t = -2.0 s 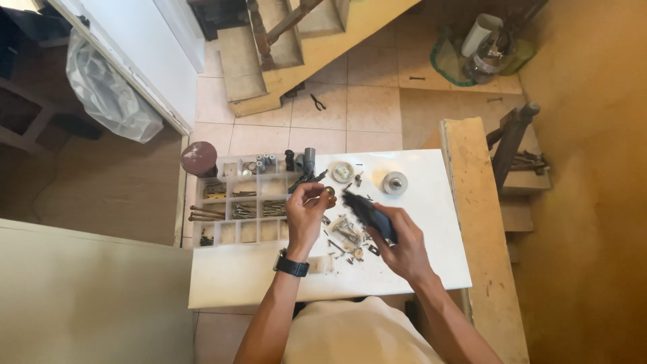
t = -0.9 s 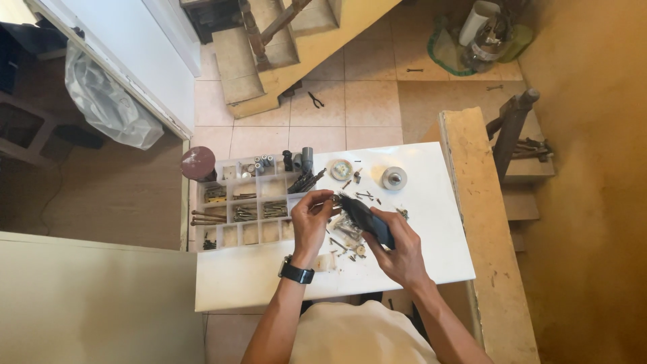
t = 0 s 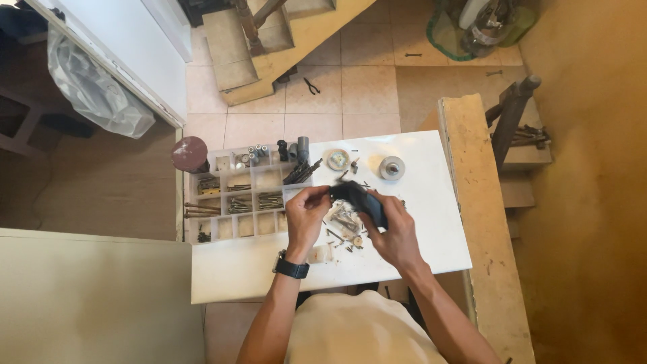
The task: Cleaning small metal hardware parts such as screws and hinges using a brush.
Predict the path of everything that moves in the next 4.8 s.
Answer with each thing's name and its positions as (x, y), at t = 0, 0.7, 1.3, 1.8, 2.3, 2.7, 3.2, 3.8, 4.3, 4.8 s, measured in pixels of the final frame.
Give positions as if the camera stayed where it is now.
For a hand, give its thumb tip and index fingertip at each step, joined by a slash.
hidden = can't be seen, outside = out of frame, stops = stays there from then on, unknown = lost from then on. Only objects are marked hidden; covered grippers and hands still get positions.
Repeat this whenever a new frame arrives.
black bristle brush: (361, 202) (358, 212) (375, 211) (383, 200) (365, 202) (369, 212) (363, 211) (356, 212) (353, 213) (341, 215)
round metal washer: (331, 194) (331, 195) (331, 196) (336, 200) (336, 204) (328, 202) (337, 206) hidden hidden hidden
left hand: (329, 197)/(329, 189) (331, 197)/(333, 191) (327, 196)/(330, 188) (334, 203)/(333, 196) (332, 205)/(333, 198) (324, 202)/(325, 197) (332, 208)/(332, 200) (329, 206)/(329, 199) (323, 203)/(326, 192) (318, 210)/(315, 197)
right hand: (361, 216)/(369, 192) (357, 228)/(365, 201) (374, 224)/(377, 197) (381, 213)/(399, 194) (360, 218)/(378, 194) (364, 226)/(379, 202) (360, 227)/(375, 202) (355, 226)/(364, 200) (350, 226)/(363, 203) (341, 227)/(349, 202)

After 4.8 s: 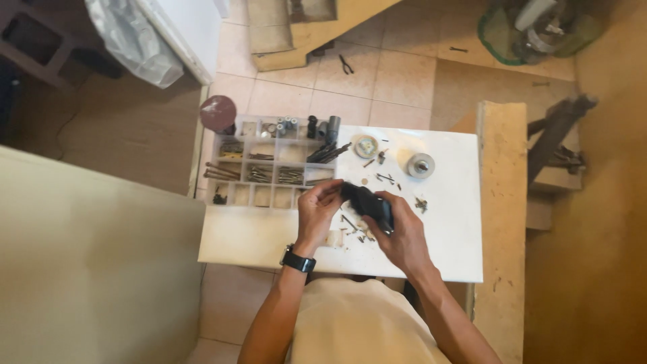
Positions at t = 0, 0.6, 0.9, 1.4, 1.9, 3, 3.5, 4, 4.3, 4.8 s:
black bristle brush: (368, 205) (337, 206) (324, 199) (349, 196) (367, 204) (418, 221) (436, 229) (459, 225) (470, 221) (464, 213)
round metal washer: hidden (294, 205) (278, 194) (289, 208) (323, 191) (329, 199) stops
small dark screw: hidden hidden hidden hidden hidden hidden hidden hidden (394, 173) (408, 200)
left hand: (342, 195)/(341, 180) (293, 209)/(290, 202) (276, 197)/(272, 190) (285, 208)/(283, 203) (319, 191)/(319, 188) (344, 199)/(340, 198) (378, 206)/(379, 201) (401, 185)/(407, 177) (396, 181)/(400, 179) (407, 201)/(407, 196)
right hand: (365, 217)/(379, 193) (333, 220)/(345, 195) (320, 212)/(332, 187) (343, 205)/(358, 188) (360, 211)/(379, 197) (410, 227)/(432, 217) (428, 234)/(451, 224) (452, 230)/(470, 219) (463, 227)/(479, 217) (458, 221)/(476, 211)

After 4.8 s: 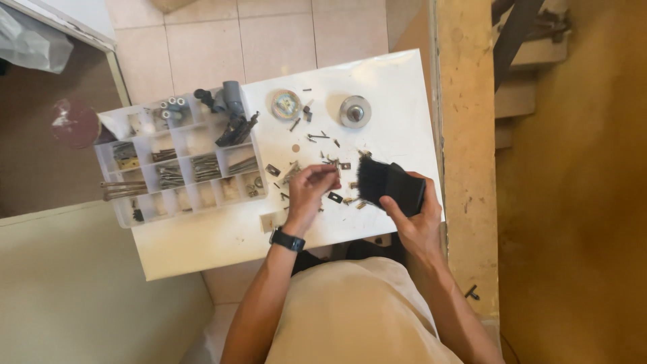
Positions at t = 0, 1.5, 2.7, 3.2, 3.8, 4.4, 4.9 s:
black bristle brush: (390, 185) (313, 239) (311, 228) (299, 233) (323, 233) (296, 238) (312, 242)
small dark screw: (335, 172) (275, 197) (269, 204) (275, 203) (275, 210) (271, 214) (276, 208)
left hand: (333, 174)/(333, 167) (267, 202)/(269, 194) (263, 209)/(261, 203) (268, 207)/(266, 200) (270, 214)/(267, 207) (272, 223)/(259, 208) (269, 211)/(268, 204)
right hand: (383, 198)/(404, 178) (307, 253)/(325, 227) (304, 242)/(324, 218) (292, 247)/(314, 221) (316, 248)/(341, 221) (295, 253)/(305, 225) (308, 256)/(323, 228)

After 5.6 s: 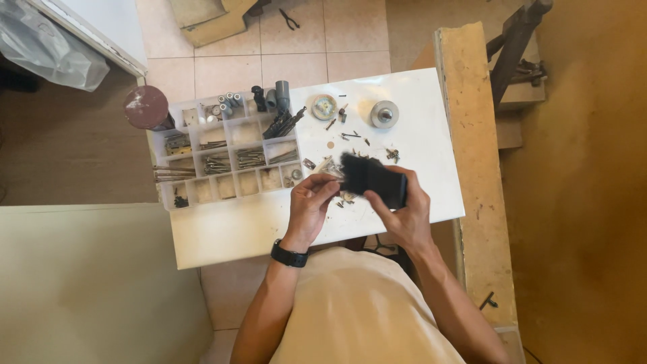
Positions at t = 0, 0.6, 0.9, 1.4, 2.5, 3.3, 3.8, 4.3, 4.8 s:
black bristle brush: (373, 180) (365, 191) (370, 193) (339, 193) (268, 189) (351, 161) (424, 166) (428, 178) (424, 175)
small dark screw: (340, 181) (330, 184) (331, 186) (314, 187) (171, 199) hidden hidden hidden hidden
left hand: (333, 186)/(332, 178) (330, 191)/(327, 185) (324, 190)/(319, 190) (309, 189)/(308, 190) (168, 201)/(161, 199) (222, 179)/(218, 184) (329, 164)/(328, 157) (331, 156)/(331, 155) (371, 176)/(371, 169)
right hand: (367, 193)/(388, 171) (364, 205)/(385, 178) (362, 210)/(388, 185) (340, 208)/(348, 182) (264, 201)/(277, 179) (341, 170)/(367, 155) (416, 174)/(436, 167) (422, 187)/(438, 175) (419, 188)/(437, 169)

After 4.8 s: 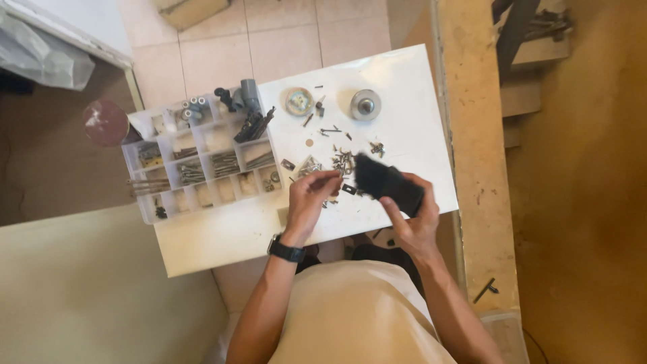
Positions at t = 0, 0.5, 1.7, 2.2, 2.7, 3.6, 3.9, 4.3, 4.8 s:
black bristle brush: (388, 184) (364, 197) (339, 192) (321, 206) (326, 206) (350, 194) (328, 213) (345, 203) (343, 209)
thin silver screw: (341, 176) (322, 179) (301, 176) (296, 182) (291, 187) (292, 202) (288, 201) stops
left hand: (337, 182)/(338, 174) (313, 185)/(318, 176) (295, 187)/(297, 175) (302, 191)/(297, 181) (289, 195)/(283, 186) (290, 206)/(280, 199) (292, 207)/(284, 198) (286, 205)/(279, 193) (287, 207)/(269, 194)
right hand: (383, 199)/(403, 177) (360, 211)/(380, 194) (338, 209)/(354, 186) (325, 222)/(336, 200) (331, 225)/(340, 204) (346, 208)/(365, 186) (329, 230)/(342, 204) (340, 218)/(358, 194) (341, 224)/(358, 201)

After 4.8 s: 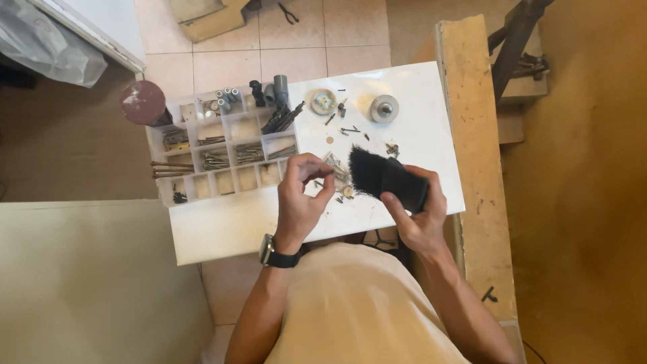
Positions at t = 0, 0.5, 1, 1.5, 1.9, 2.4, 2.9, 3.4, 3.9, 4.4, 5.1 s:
black bristle brush: (388, 179) (364, 188) (363, 182) (371, 187) (381, 179) (378, 178) (388, 184) (362, 178) (380, 167) (336, 173) (226, 192)
thin silver screw: (333, 172) (331, 172) (330, 172) (329, 171) (324, 170) (331, 171) (333, 166) (337, 165) (340, 164) (300, 171) (169, 210)
left hand: (333, 178)/(319, 163) (328, 176)/(320, 163) (329, 175)/(326, 165) (324, 174)/(321, 165) (323, 172)/(319, 166) (327, 175)/(322, 165) (329, 174)/(327, 165) (331, 175)/(327, 170) (329, 176)/(326, 175) (294, 182)/(292, 177) (170, 214)/(166, 212)
right hand: (385, 193)/(403, 172) (368, 204)/(378, 178) (364, 201)/(377, 171) (372, 203)/(380, 176) (378, 195)/(390, 168) (375, 195)/(392, 167) (384, 199)/(404, 175) (362, 193)/(377, 169) (374, 182)/(393, 158) (333, 186)/(348, 161) (227, 203)/(231, 178)

